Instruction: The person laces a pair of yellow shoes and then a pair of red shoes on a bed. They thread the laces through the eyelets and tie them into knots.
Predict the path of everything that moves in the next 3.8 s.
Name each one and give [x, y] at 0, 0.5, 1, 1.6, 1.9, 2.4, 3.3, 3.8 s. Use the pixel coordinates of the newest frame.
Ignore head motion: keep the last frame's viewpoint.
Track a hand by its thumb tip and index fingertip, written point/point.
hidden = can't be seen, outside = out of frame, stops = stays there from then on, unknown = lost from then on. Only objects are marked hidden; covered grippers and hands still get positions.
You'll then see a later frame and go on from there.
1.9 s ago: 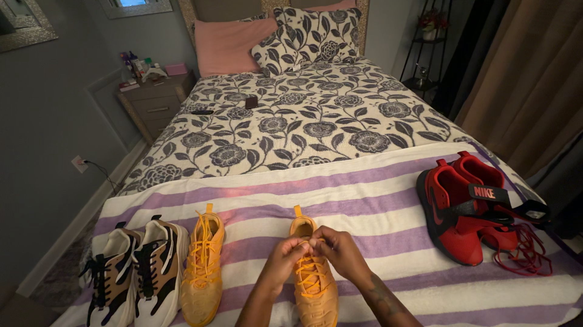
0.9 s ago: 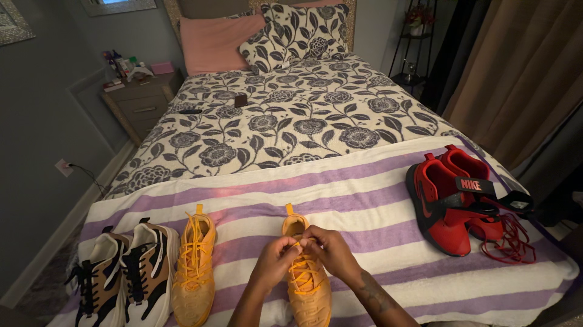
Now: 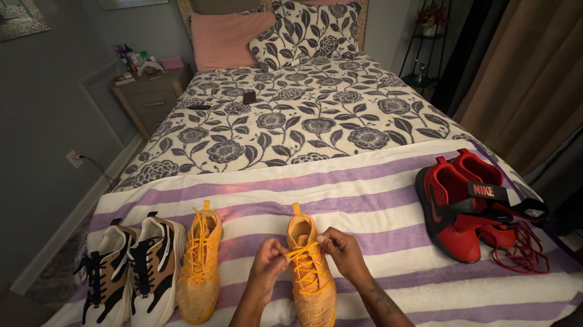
yellow sneaker: [311, 271] [312, 272] [313, 270] [313, 269] [311, 274] [312, 233] [311, 251] [313, 244]
left hand: [285, 257]/[282, 249] [296, 255]/[292, 251] [296, 256]/[291, 249] [310, 239]/[311, 236] [298, 242]/[297, 241] [279, 241]/[279, 231] [291, 277]/[287, 267] [292, 274]/[290, 265]
right hand: [319, 239]/[322, 246] [325, 243]/[326, 243] [328, 235]/[329, 231] [310, 292]/[316, 252] [316, 295]/[313, 255] [369, 226]/[355, 207] [340, 220]/[346, 210] [307, 276]/[312, 262]

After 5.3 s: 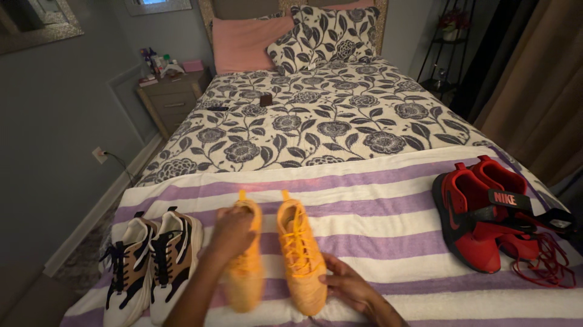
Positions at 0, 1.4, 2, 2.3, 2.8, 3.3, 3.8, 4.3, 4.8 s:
yellow sneaker: [300, 254] [340, 261] stops
yellow sneaker: [244, 258] [303, 272] stops
left hand: [254, 234]/[250, 224] [306, 234]/[312, 231] [307, 231]/[315, 231] [308, 228]/[311, 224] [297, 216]/[303, 215] [302, 236]/[289, 218] [293, 229]/[295, 222] [296, 228]/[306, 212] [298, 231]/[307, 229]
right hand: [319, 278]/[312, 255] [331, 229]/[323, 226] [330, 229]/[326, 224] [328, 238]/[317, 225] [315, 230]/[307, 228] [301, 217]/[305, 233] [301, 218]/[308, 235] [310, 233]/[307, 234] [335, 231]/[322, 221]

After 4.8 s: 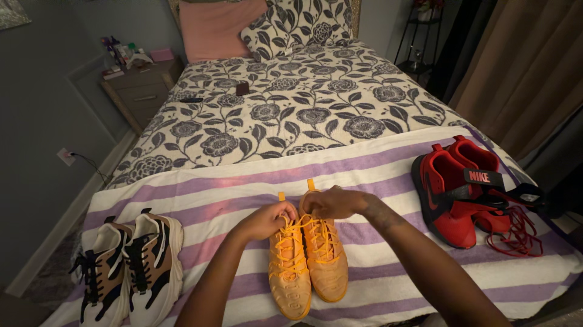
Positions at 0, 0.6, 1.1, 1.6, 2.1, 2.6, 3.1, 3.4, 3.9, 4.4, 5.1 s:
left hand: [282, 222]/[292, 219] [285, 222]/[287, 218] [281, 238]/[294, 227] [290, 234]/[292, 226] [280, 231]/[285, 222] [295, 225]/[295, 223] [286, 251]/[299, 216] [281, 239]/[291, 234] [282, 233]/[289, 227] stops
right hand: [320, 219]/[306, 210] [317, 222]/[315, 215] [312, 218]/[303, 215] [310, 223]/[307, 215] [323, 216]/[314, 209] [308, 219]/[299, 214] [308, 220]/[307, 219] [310, 221]/[307, 222] [309, 220]/[305, 225] [311, 228]/[304, 224] [310, 229]/[304, 224]

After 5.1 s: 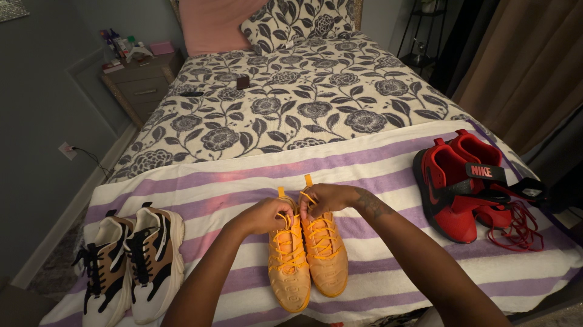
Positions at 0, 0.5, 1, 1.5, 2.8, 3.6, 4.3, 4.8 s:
yellow sneaker: [324, 243] [325, 242] [248, 239] [236, 246] [230, 238] stops
yellow sneaker: [288, 256] [287, 257] [205, 251] [193, 258] [196, 243] stops
red Nike sneaker: [445, 193] [445, 193] [445, 193] [445, 193] [445, 193] [442, 196] [326, 219] [316, 220]
red Nike sneaker: [481, 176] [481, 176] [481, 176] [481, 176] [481, 176] [477, 178] [357, 203] [356, 200]
left hand: [282, 225]/[288, 219] [289, 236]/[293, 222] [216, 222]/[226, 212] [202, 231]/[215, 220] [364, 272]/[368, 258] [435, 206]/[439, 190] [315, 230]/[315, 214] [303, 227]/[306, 214]
right hand: [310, 223]/[305, 218] [310, 225]/[303, 220] [222, 218]/[213, 213] [211, 228]/[205, 221] [467, 224]/[473, 215] [466, 186]/[466, 179] [349, 215]/[371, 185] [350, 208]/[372, 184]

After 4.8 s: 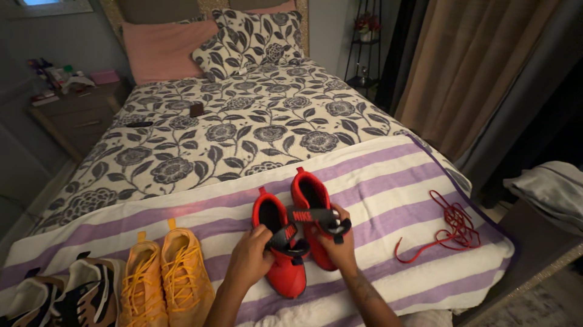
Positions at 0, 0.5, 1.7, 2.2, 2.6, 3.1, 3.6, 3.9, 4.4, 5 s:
red Nike sneaker: [279, 245] [280, 263] stops
red Nike sneaker: [317, 220] [322, 247] [319, 245] [334, 199] stops
red shoelace: [446, 233] [446, 233] [446, 233] [446, 233] [445, 232] [414, 262] [407, 266] [349, 272] [310, 240] [344, 297]
left hand: [267, 254]/[269, 240] [266, 265]/[269, 253] [283, 257]/[277, 254] [281, 258]/[279, 245] [253, 261]/[253, 251] outside/[303, 304] outside [190, 310]/[202, 304] outside outside/[303, 325]
right hand: [313, 228]/[331, 202] [321, 256]/[334, 225] [317, 266]/[334, 223] [327, 213]/[345, 186] [402, 268]/[410, 264] [308, 322]/[313, 317] outside/[309, 322] [334, 275]/[338, 275] [384, 204]/[388, 207] [353, 296]/[351, 291]

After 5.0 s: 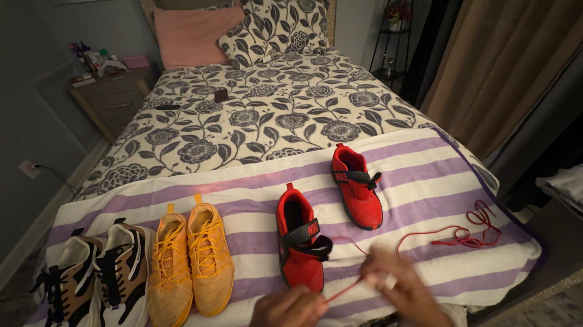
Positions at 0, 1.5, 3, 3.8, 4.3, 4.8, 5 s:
red Nike sneaker: [300, 243] [300, 243] [300, 246] [290, 250] [295, 249] stops
red shoelace: [358, 281] [409, 245] stops
left hand: [324, 307]/[316, 304] [329, 307]/[328, 300] [273, 232]/[289, 236] [282, 250]/[267, 215] [284, 229]/[274, 225] [293, 216]/[291, 205] [276, 211]/[276, 203]
right hand: [366, 281]/[365, 277] [363, 262]/[360, 247] [313, 275]/[317, 271] [278, 235]/[277, 228] [290, 203]/[294, 202] [299, 203]/[299, 208] [301, 212]/[300, 211]

